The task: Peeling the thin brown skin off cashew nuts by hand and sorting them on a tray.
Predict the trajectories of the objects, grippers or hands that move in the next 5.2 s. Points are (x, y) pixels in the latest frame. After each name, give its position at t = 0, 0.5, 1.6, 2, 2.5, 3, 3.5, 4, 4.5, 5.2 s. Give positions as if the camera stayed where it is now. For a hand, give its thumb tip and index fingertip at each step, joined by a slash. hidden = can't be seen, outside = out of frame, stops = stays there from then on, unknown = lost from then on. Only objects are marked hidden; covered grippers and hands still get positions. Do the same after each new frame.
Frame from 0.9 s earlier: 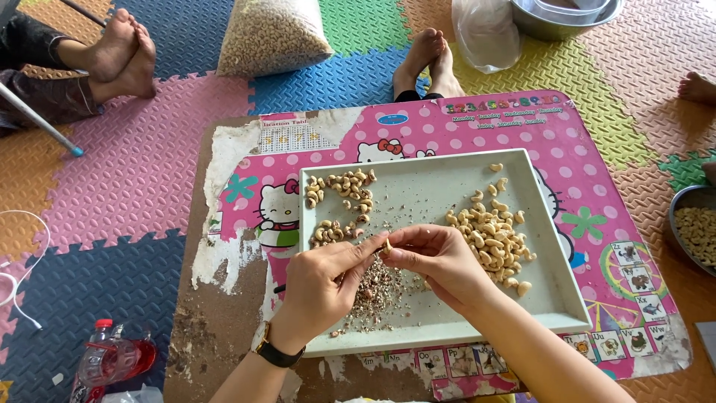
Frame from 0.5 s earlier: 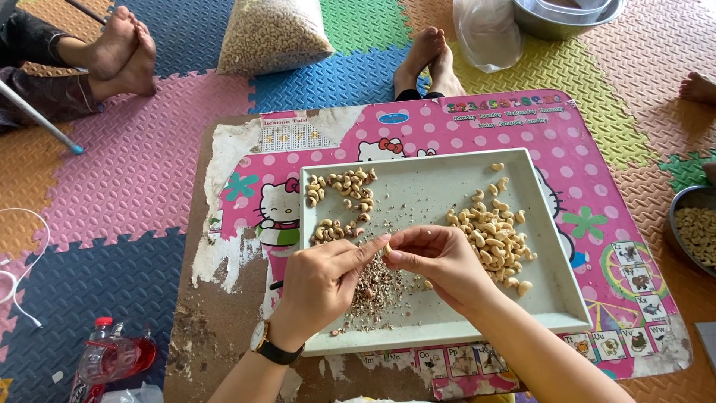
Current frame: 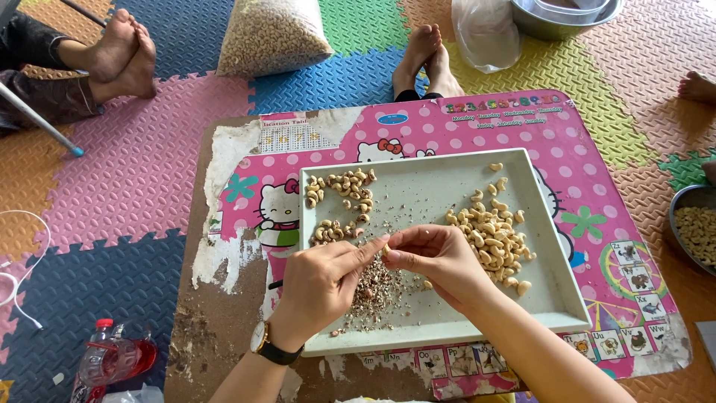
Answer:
left hand: (357, 263)/(387, 237) (362, 259)/(384, 238) (360, 253)/(385, 232) (365, 259)/(390, 234) (371, 254)/(382, 222) (360, 255)/(382, 225) (360, 258)/(383, 230) (362, 257)/(383, 227) stops
right hand: (394, 259)/(388, 243) (397, 254)/(388, 245) (402, 241)/(396, 236) (405, 243)/(400, 238) (399, 245)/(386, 230) (395, 250)/(387, 235) stops

